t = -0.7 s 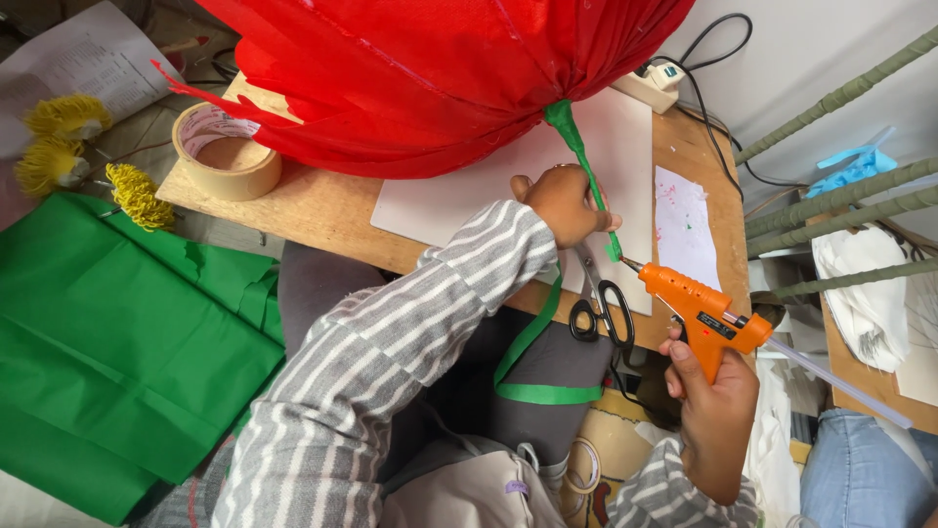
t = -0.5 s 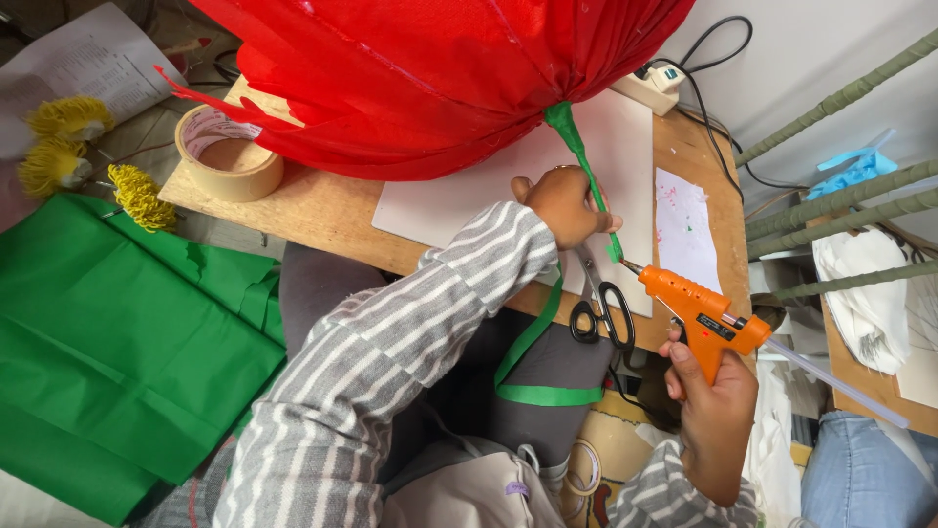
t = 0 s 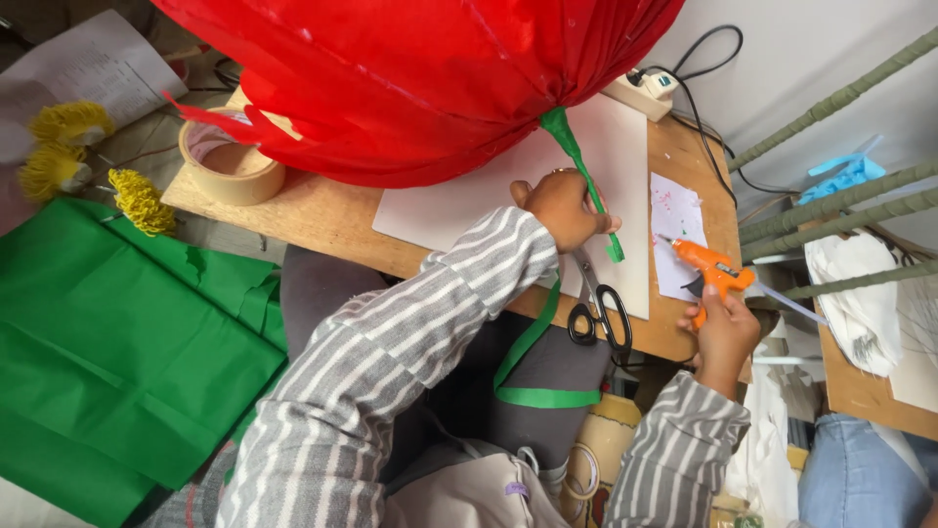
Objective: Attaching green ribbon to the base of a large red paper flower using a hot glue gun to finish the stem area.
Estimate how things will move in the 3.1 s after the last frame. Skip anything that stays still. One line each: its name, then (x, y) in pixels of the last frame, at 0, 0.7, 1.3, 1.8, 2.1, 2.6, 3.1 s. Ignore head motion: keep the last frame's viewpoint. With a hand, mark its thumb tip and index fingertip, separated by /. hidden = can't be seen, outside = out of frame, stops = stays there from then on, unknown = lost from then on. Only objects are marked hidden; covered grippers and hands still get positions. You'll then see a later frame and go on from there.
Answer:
large red paper flower with green stem: (432, 82) (413, 81) (405, 76) (409, 82) (407, 85) (400, 84) (397, 81)
right hand: (710, 288)/(709, 294) (632, 252)/(663, 251) (625, 242)/(669, 271) (620, 249)/(677, 260) (621, 256)/(663, 261) (635, 285)/(700, 286) (679, 304)/(703, 324)

